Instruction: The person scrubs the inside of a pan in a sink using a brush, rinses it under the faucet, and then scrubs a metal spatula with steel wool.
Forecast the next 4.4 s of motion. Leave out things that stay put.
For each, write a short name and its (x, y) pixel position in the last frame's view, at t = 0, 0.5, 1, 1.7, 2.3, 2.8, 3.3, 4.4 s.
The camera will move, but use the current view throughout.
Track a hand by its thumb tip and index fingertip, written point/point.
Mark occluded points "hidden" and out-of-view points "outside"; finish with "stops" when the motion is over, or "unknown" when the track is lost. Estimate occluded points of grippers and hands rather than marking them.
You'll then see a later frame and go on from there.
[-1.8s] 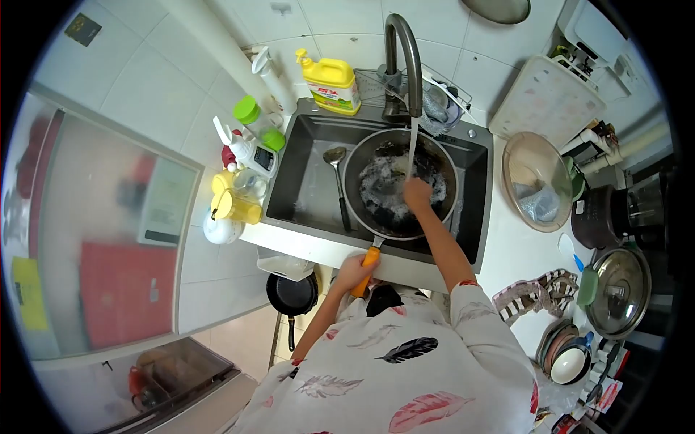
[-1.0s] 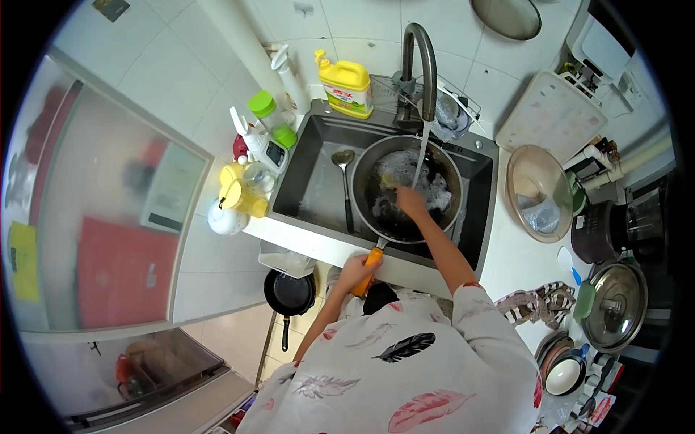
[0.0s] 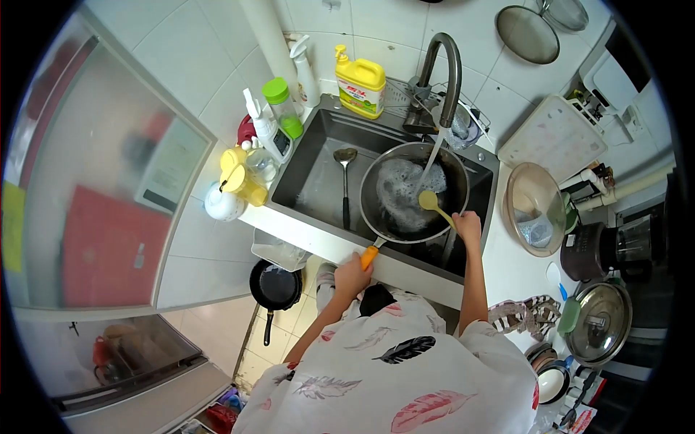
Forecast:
yellow dish brush: (437, 207) (423, 193) (406, 187) (433, 214) (381, 185) (413, 223) (369, 216) (447, 200)
right hand: (454, 214)/(460, 221) (448, 200)/(455, 206) (435, 187)/(444, 190) (449, 218)/(456, 226) (386, 193)/(388, 197) (416, 233)/(418, 234) (379, 215)/(372, 210) (453, 201)/(456, 204)

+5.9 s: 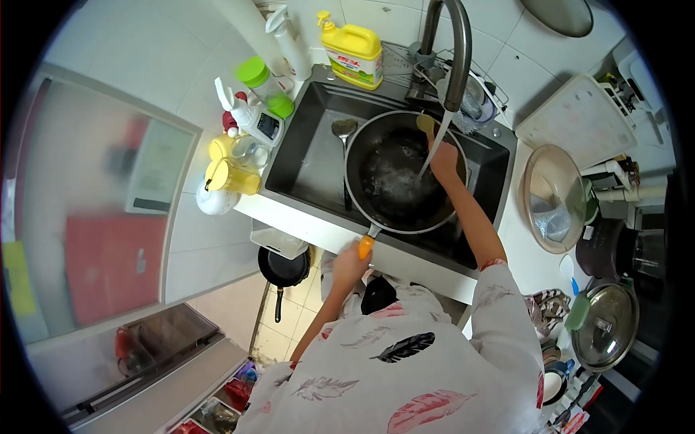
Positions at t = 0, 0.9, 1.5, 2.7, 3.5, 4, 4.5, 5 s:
yellow dish brush: (429, 132) (425, 225) (381, 162) (405, 187) (409, 194) (426, 189) (451, 184) (460, 159)
left hand: (370, 252)/(358, 248) (371, 252)/(359, 249) (370, 252)/(359, 248) (361, 235)/(354, 236) (439, 158)/(438, 155) (385, 186)/(383, 186) (372, 240)/(357, 235) (370, 252)/(360, 250)
right hand: (433, 147)/(431, 136) (426, 235)/(421, 227) (384, 175)/(377, 164) (410, 175)/(408, 175) (413, 197)/(418, 189) (430, 202)/(438, 203) (452, 199)/(462, 204) (464, 186)/(471, 186)

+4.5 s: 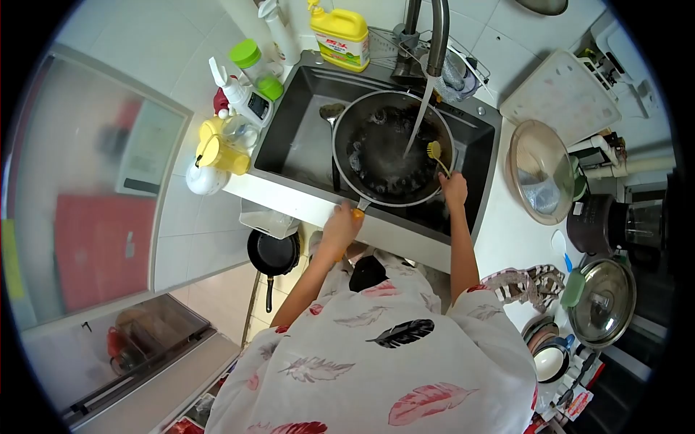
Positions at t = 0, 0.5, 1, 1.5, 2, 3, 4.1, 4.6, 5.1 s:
black wok with orange handle: (393, 149) (403, 149) (417, 160) (438, 174) (401, 154) (390, 153) stops
yellow dish brush: (439, 159) (446, 131) (423, 115) (439, 125) (440, 144) (392, 148) (369, 188) (438, 169) (376, 193)
left hand: (362, 212)/(347, 209) (360, 226)/(350, 225) (358, 236)/(353, 233) (372, 240)/(369, 239) (359, 233)/(351, 231) (364, 228)/(350, 227) stops
right hand: (439, 174)/(450, 179) (451, 156)/(458, 157) (444, 144)/(452, 146) (463, 157)/(472, 161) (452, 165)/(459, 169) (402, 163)/(396, 154) (381, 192)/(369, 192) (446, 173)/(448, 170) (388, 204)/(379, 198)

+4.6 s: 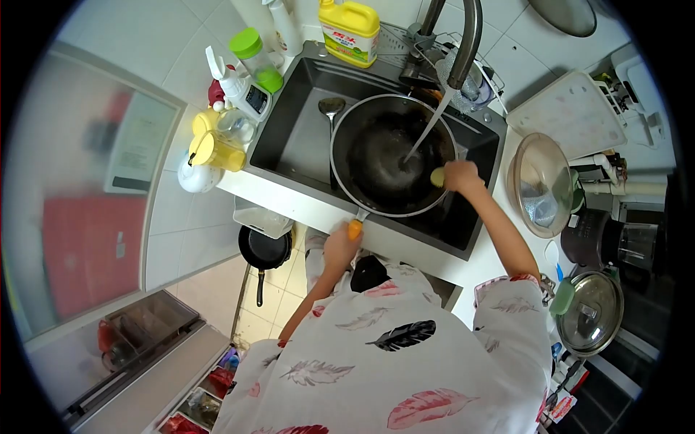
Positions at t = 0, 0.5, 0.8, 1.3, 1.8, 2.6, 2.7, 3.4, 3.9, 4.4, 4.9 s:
yellow dish brush: (442, 177) (377, 197) (401, 187) (419, 125) (403, 95) (420, 166) (419, 171) (386, 176) (387, 183) (381, 176) (383, 179)
metal spatula with black handle: (331, 136) (331, 136) (331, 136) (333, 135) (320, 127) (325, 150) (343, 153) (367, 198) stops
left hand: (361, 232)/(349, 229) (363, 233)/(351, 231) (329, 175)/(322, 179) (341, 167)/(344, 169) (322, 148)/(313, 148) (322, 193)/(321, 198) (332, 208)/(329, 213) (354, 221)/(355, 231) (352, 219)/(360, 230) stops
right hand: (450, 181)/(452, 178) (389, 210)/(379, 202) (408, 198)/(406, 188) (426, 131)/(429, 123) (420, 94)/(423, 99) (428, 181)/(432, 168) (426, 189)/(429, 173) (393, 191)/(388, 179) (393, 198)/(392, 196) (383, 191)/(386, 188) (388, 191)/(383, 184)

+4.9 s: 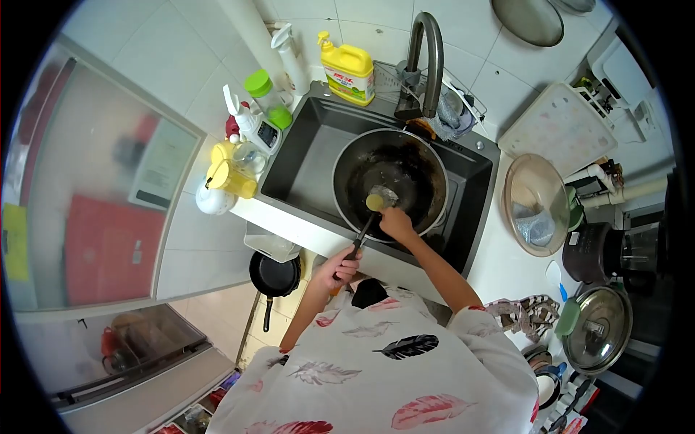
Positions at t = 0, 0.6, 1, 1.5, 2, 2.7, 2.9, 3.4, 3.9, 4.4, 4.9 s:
yellow dish brush: (380, 208) (386, 211) (399, 209) (384, 207) (417, 187) (392, 204) (392, 200) (392, 197) (374, 209) (360, 213) (378, 222)
metal spatula with black handle: (368, 226) (367, 224) (368, 225) (368, 225) (364, 221) (354, 222) (353, 224) (351, 229) (341, 243) stops
left hand: (351, 246)/(357, 256) (350, 243)/(355, 255) (351, 243)/(357, 255) (351, 244)/(358, 255) (355, 250)/(359, 259) (325, 258)/(322, 248) (322, 254)/(322, 247) (315, 264)/(315, 256) (306, 276)/(305, 271) stops
right hand: (385, 219)/(381, 213) (389, 225)/(389, 221) (403, 223)/(401, 219) (392, 218)/(387, 213) (417, 199)/(417, 194) (400, 210)/(393, 205) (398, 206)/(392, 202) (398, 205)/(392, 199) (384, 224)/(376, 215) (373, 227)/(363, 218) (390, 236)/(381, 226)

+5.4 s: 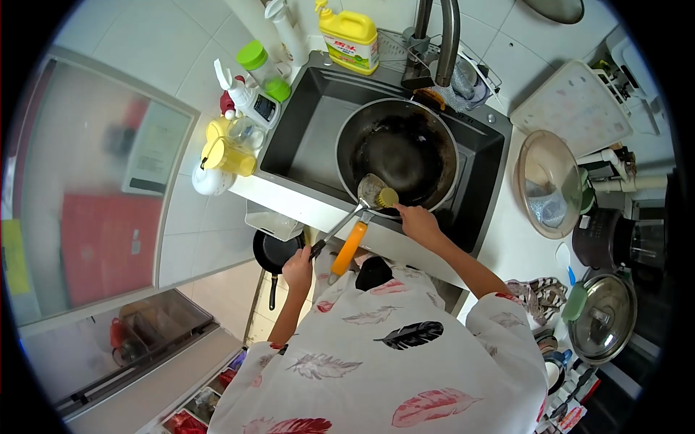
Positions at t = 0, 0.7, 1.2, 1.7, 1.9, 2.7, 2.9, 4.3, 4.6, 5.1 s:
yellow dish brush: (394, 203) (402, 201) (387, 197) (368, 190) (393, 167) (425, 193) (417, 192) hidden hidden hidden
metal spatula with black handle: (345, 220) (345, 220) (344, 220) (346, 224) (346, 218) (368, 197) (367, 198) (372, 191) stops
dark gray steel wool scrubber: hidden hidden hidden hidden hidden hidden hidden (448, 216) (457, 205) (413, 162)
left hand: (307, 255)/(308, 251) (308, 257)/(309, 250) (307, 258)/(307, 251) (310, 260)/(309, 254) (311, 256)/(310, 250) (329, 233)/(327, 224) (329, 231)/(327, 223) (342, 186)/(342, 181) (333, 175)/(331, 170) (363, 173)/(365, 165)
right hand: (406, 219)/(398, 208) (414, 215)/(405, 204) (400, 213)/(390, 200) (378, 204)/(369, 192) (396, 182)/(392, 172) (426, 194)/(418, 193) (417, 194)/(410, 190) (438, 221)/(442, 214) (447, 213)/(457, 214) (409, 169)/(426, 159)

